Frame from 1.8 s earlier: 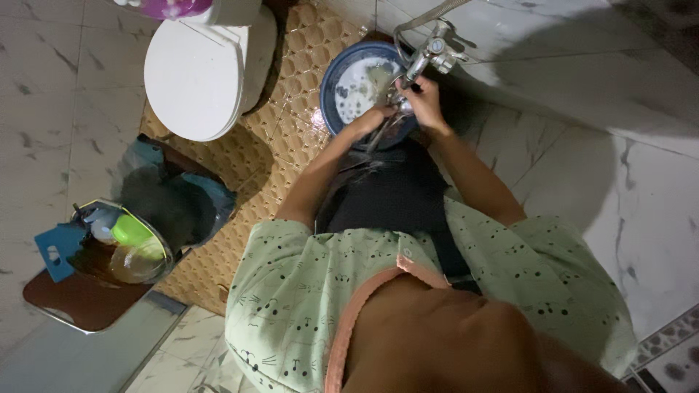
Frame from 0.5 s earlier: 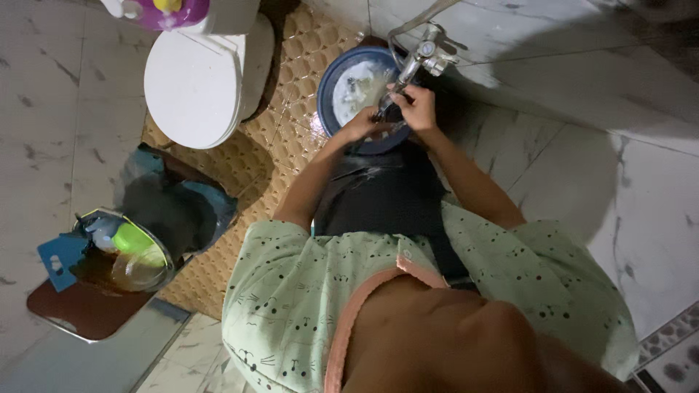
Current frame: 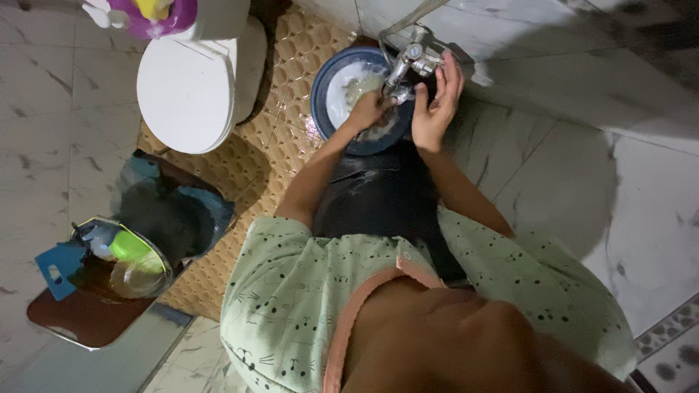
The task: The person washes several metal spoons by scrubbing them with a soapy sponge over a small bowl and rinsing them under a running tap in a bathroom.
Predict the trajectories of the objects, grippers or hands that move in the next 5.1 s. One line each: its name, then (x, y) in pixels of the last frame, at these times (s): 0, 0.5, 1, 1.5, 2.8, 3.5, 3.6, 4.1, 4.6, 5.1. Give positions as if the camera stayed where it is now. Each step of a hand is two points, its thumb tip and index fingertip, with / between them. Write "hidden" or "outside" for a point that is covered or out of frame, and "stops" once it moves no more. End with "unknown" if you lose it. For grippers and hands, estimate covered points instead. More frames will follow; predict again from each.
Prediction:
bunch of metal spoons: (391, 99) (374, 98) (279, 98) (163, 54) (93, 10) (96, 10) (100, 12) (81, 27) (79, 19) (86, 19)
yellow sponge: (153, 8) (153, 8) (153, 8) outside outside outside outside outside outside outside
left hand: (393, 102)/(388, 104) (371, 108)/(363, 95) (285, 101)/(293, 108) (166, 66)/(181, 73) (117, 24)/(121, 29) (116, 22)/(120, 23) (117, 29)/(123, 28) (64, 22)/(93, 27) (84, 25)/(117, 42) (80, 26)/(116, 37)
right hand: (423, 86)/(448, 61) (400, 109)/(411, 87) (276, 78)/(280, 70) (165, 13)/outside outside outside outside outside outside outside

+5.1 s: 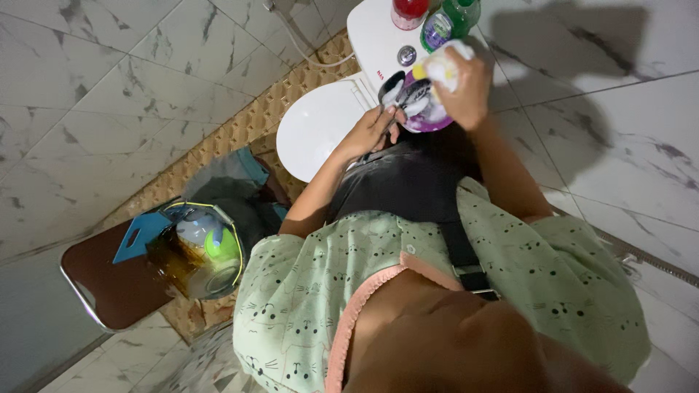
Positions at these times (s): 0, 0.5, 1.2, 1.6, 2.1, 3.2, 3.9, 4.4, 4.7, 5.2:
bunch of metal spoons: (395, 104) (396, 108) (387, 100) (386, 111) (408, 127) (375, 82) (383, 89) (401, 115) (367, 165) (347, 220)
yellow sponge: (437, 69) (428, 86) (407, 96) (404, 105) (412, 92) (404, 92) (432, 89) (426, 97) stops
left hand: (391, 107)/(402, 123) (388, 110)/(396, 110) (395, 116)/(387, 84) (400, 122)/(400, 108) (410, 137)/(406, 126) (385, 78)/(397, 69) (388, 83)/(395, 99) (411, 115)/(409, 137) (370, 155)/(378, 171) (351, 208)/(354, 217)
right hand: (422, 80)/(432, 56) (425, 96)/(418, 72) (404, 105)/(407, 89) (405, 103)/(403, 87) (403, 106)/(396, 83) (398, 96)/(405, 78) (425, 103)/(446, 66) (424, 106)/(411, 80) (389, 151)/(391, 139) (364, 224)/(370, 220)

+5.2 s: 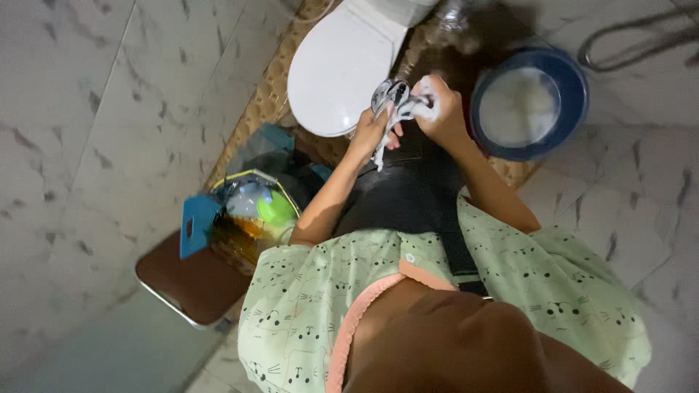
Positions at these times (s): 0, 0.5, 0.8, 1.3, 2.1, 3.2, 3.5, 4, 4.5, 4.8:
bunch of metal spoons: (391, 114) (465, 144) (552, 122) (586, 101) (576, 99) (588, 102) (576, 96) (579, 100) (593, 102) (606, 111)
left hand: (390, 104)/(397, 118) (474, 140)/(475, 160) (525, 135)/(527, 139) (582, 110)/(586, 114) (577, 110)/(582, 112) (582, 114)/(585, 106) (571, 108)/(571, 104) (572, 116)/(569, 106) (592, 104)/(592, 100) (617, 104)/(616, 109)
right hand: (412, 100)/(418, 92) (491, 127)/(491, 115) (602, 102)/(600, 102) outside (589, 90)/(588, 80) (626, 84)/(623, 85) (614, 85)/(609, 87) (604, 82)/(601, 84) (612, 87)/(613, 84) (620, 87)/(617, 77)

